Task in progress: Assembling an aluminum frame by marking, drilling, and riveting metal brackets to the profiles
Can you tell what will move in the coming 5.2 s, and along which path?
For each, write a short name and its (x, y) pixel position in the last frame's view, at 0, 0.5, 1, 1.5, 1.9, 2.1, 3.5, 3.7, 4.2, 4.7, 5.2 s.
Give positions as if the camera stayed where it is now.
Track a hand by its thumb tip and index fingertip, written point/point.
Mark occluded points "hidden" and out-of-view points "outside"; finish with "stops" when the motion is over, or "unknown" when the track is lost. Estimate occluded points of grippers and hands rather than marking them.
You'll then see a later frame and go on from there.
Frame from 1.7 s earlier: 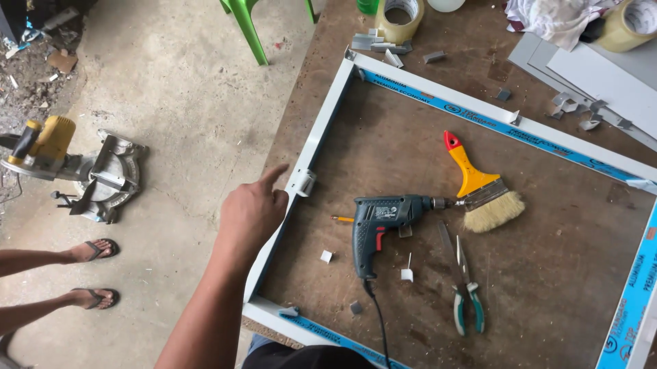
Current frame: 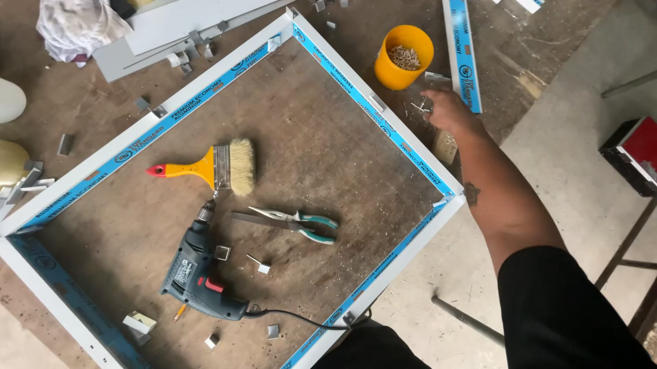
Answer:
hand rivet gun with green grip: hidden hidden outside outside outside outside (246, 362) (297, 326) (322, 288) (236, 367) outside
small aluminum angle bracket: (140, 334) (140, 334) (140, 334) (140, 334) (140, 334) (140, 334) (140, 334) (139, 335) (137, 339) (96, 361) (99, 354)
silver blind rivet: hidden (416, 109) (328, 213) outside outside outside hidden hidden hidden (200, 318) (180, 352)
silver blind rivet: hidden hidden (277, 292) (246, 352) stops
right hand: (425, 115)/(421, 96) (416, 114)/(424, 111) (260, 285)/(253, 282) outside outside outside outside/(224, 342) (290, 345)/(274, 313) (321, 311)/(305, 286) outside/(223, 355) outside

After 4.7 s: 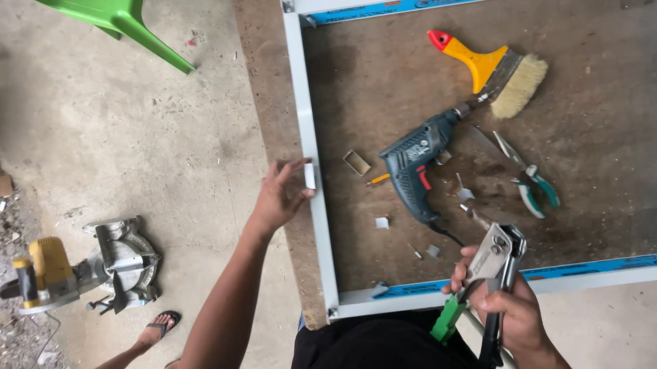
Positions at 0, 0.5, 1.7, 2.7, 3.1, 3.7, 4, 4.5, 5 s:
hand rivet gun with green grip: (488, 272) (415, 274) (376, 282) (360, 207) (358, 210) (357, 213) (353, 212) (347, 211) (348, 208)
silver blind rivet: (464, 207) (396, 219) (337, 257) (323, 173) (321, 181) (321, 183) (319, 183) hidden hidden
left hand: (318, 193)/(310, 159) (306, 189)/(310, 143) (303, 186)/(305, 156) stops
right hand: (485, 300)/(465, 252) (412, 307)/(399, 258) (388, 307)/(368, 283) (363, 240)/(351, 213) (361, 243)/(350, 222) (361, 245)/(350, 223) (357, 244)/(346, 224) (355, 239)/(343, 224) (357, 234)/(345, 224)

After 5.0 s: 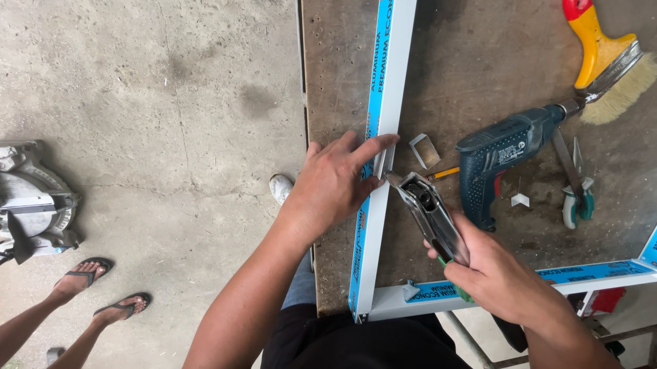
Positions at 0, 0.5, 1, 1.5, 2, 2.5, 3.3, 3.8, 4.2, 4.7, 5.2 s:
hand rivet gun with green grip: (436, 223) (439, 222) (440, 221) (436, 219) (438, 213) (433, 212) (438, 213) (432, 220) (435, 217) (430, 213) (429, 204)
left hand: (379, 182)/(393, 140) (377, 185)/(386, 130) (376, 184)/(386, 144) (376, 184)/(385, 145) (376, 184)/(383, 144) (373, 185)/(382, 146) (374, 181)/(378, 152) stops
right hand: (452, 263)/(428, 242) (452, 263)/(428, 246) (446, 262)/(429, 240) (451, 260)/(426, 220) (448, 256)/(424, 226) (415, 233)/(434, 233) (418, 239)/(440, 238) (437, 256)/(438, 238) (429, 261)/(419, 240) (416, 231)/(434, 236) (416, 219)/(436, 231)

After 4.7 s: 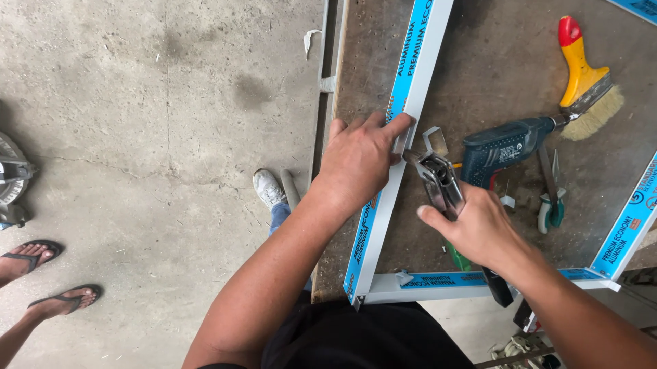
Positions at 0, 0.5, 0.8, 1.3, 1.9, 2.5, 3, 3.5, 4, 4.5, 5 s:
hand rivet gun with green grip: (445, 195) (441, 190) (443, 193) (448, 196) (443, 192) (442, 185) (443, 183) (454, 172) (450, 338) outside outside
silver blind rivet: hidden hidden hidden hidden (446, 248) (446, 248) (446, 248) (446, 248) (446, 248) (446, 248) (491, 289)
left hand: (394, 159)/(403, 131) (393, 159)/(403, 131) (392, 159)/(404, 129) (394, 158)/(405, 129) (393, 158)/(406, 128) (392, 158)/(406, 127) (393, 159)/(405, 127) (393, 158)/(407, 127) outside/(427, 301) unknown
right hand: (430, 211)/(446, 217) (427, 202)/(444, 215) (429, 218)/(445, 219) (450, 227)/(462, 225) (422, 209)/(444, 212) (427, 198)/(445, 209) (430, 198)/(445, 211) (444, 199)/(459, 205) outside (538, 220)/(544, 204) (445, 243)/(444, 239)

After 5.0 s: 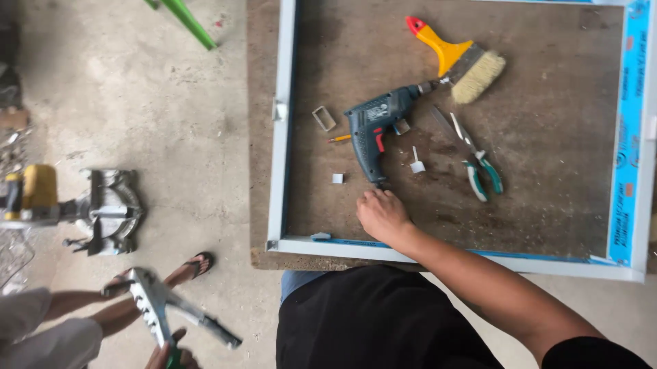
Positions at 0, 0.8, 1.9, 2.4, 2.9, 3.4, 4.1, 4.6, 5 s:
hand rivet gun with green grip: (156, 310) (269, 213) (266, 203) (268, 210) (287, 223) (328, 197) (537, 165) (545, 174) (554, 165)
silver blind rivet: (340, 205) (255, 180) (263, 157) (281, 163) (298, 168) (308, 128) hidden hidden hidden
left hand: (166, 344)/(184, 332) (237, 278)/(255, 274) (231, 262)/(241, 254) (240, 273)/(243, 270) (266, 290)/(274, 283) (299, 291)/(292, 308) (229, 135)/(233, 128) (267, 113)/(266, 95) (251, 116)/(251, 109)
right hand: (361, 208)/(364, 207) (266, 182)/(266, 187) (274, 156)/(283, 172) (277, 160)/(286, 179) (341, 202)/(322, 104) (343, 244)/(338, 239) (508, 167)/(535, 149) (519, 162)/(552, 163) (523, 154)/(565, 145)

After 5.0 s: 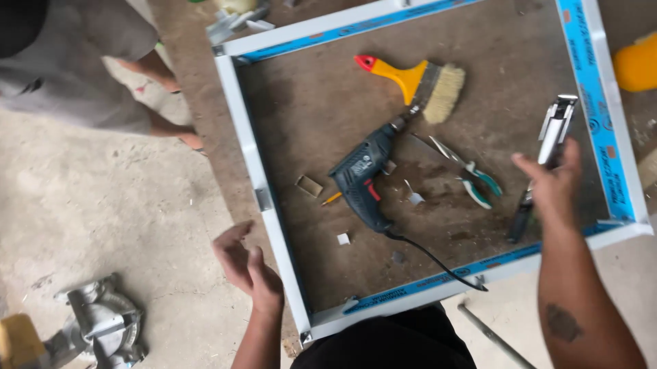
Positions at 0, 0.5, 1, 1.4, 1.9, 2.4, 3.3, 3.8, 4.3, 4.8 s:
hand rivet gun with green grip: (547, 154) (393, 250) (365, 236) (332, 131) (330, 121) stops
short rectangular aluminum tube piece: (309, 186) (309, 186) (309, 186) (309, 186) (309, 186) (267, 193) (270, 193) (272, 194) (274, 194) (278, 193)
silver blind rivet: hidden (338, 211) (312, 211) (314, 148) (316, 76) stops
left hand: (253, 247)/(247, 231) (244, 213)/(240, 195) (255, 211)/(248, 184) (240, 213)/(235, 184) (227, 210)/(225, 192) (230, 208)/(226, 195) (226, 208)/(222, 194) stops
right hand: (518, 156)/(553, 134) (386, 270)/(374, 259) (355, 274)/(339, 239) (307, 149)/(325, 102) (312, 202)/(286, 171) (259, 213)/(246, 181) (266, 212)/(249, 182) (267, 212)/(250, 183) (269, 210)/(253, 185) (273, 210)/(258, 185)

